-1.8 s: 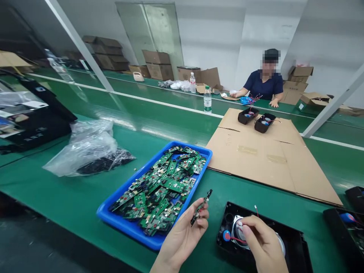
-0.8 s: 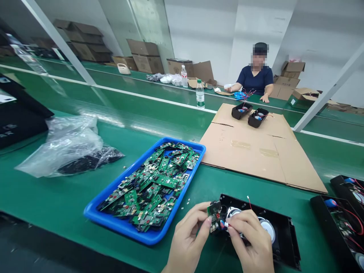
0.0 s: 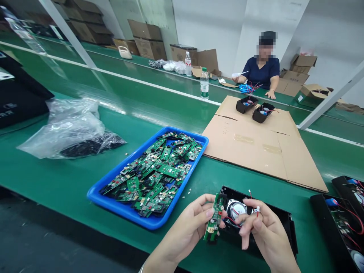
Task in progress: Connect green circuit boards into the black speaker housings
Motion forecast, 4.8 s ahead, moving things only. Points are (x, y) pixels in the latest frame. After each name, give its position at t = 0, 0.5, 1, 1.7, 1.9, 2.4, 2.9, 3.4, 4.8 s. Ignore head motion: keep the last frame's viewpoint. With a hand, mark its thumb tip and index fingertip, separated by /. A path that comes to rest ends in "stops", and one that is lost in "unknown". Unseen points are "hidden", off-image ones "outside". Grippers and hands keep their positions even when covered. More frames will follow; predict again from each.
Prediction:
green circuit board: (214, 218) (215, 228) (219, 229) (222, 232) (223, 232) (225, 235) (235, 223) (240, 219) (233, 221)
left hand: (219, 210)/(220, 203) (222, 217)/(225, 211) (227, 223)/(229, 211) (227, 237)/(236, 214) (228, 239)/(234, 210) (229, 242)/(228, 217) (235, 229)/(237, 217) (239, 224)/(244, 213) (233, 222)/(238, 218)
right hand: (255, 215)/(243, 207) (241, 218)/(232, 233) (231, 225)/(224, 223) (234, 230)/(225, 227) (235, 229)/(229, 233) (244, 216)/(235, 212) (260, 215)/(255, 219) (254, 224)/(249, 231) (253, 217)/(247, 222)

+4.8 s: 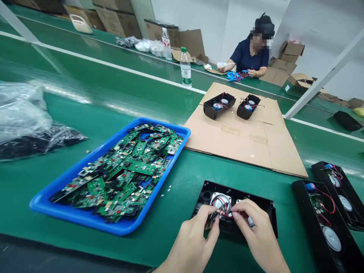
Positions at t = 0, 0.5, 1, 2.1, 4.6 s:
green circuit board: (214, 217) (214, 216) (215, 211) (222, 223) hidden
left hand: (215, 217)/(220, 213) (215, 217)/(223, 208) (216, 213)/(223, 198) (218, 222)/(231, 217) unknown
right hand: (235, 210)/(229, 216) (232, 213)/(230, 222) (228, 217)/(224, 222) (232, 216)/(225, 220) outside/(357, 250)

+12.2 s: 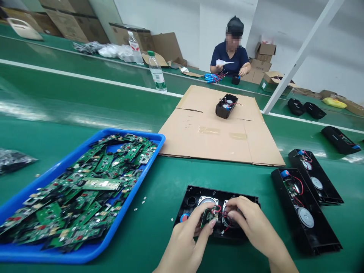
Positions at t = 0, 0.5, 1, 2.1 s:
green circuit board: (210, 218) (212, 230) hidden (207, 225)
left hand: (213, 220)/(218, 207) (212, 231)/(220, 217) unknown
right hand: (230, 214)/(222, 212) (226, 215)/(225, 222) (225, 210)/(224, 214) (220, 214)/(220, 227)

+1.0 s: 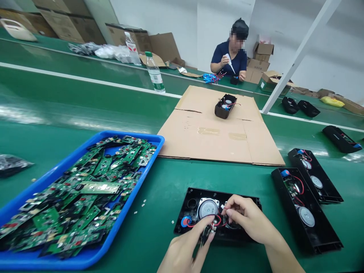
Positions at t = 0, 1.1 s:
right hand: (226, 211)/(225, 215) (221, 216)/(221, 228)

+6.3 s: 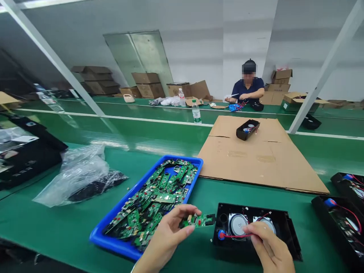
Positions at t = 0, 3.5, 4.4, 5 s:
green circuit board: (199, 221) (232, 238) (240, 229) (240, 232)
left hand: (196, 223)/(196, 210) (237, 242)/(234, 227) (241, 236)/(244, 219) (243, 239)/(246, 223)

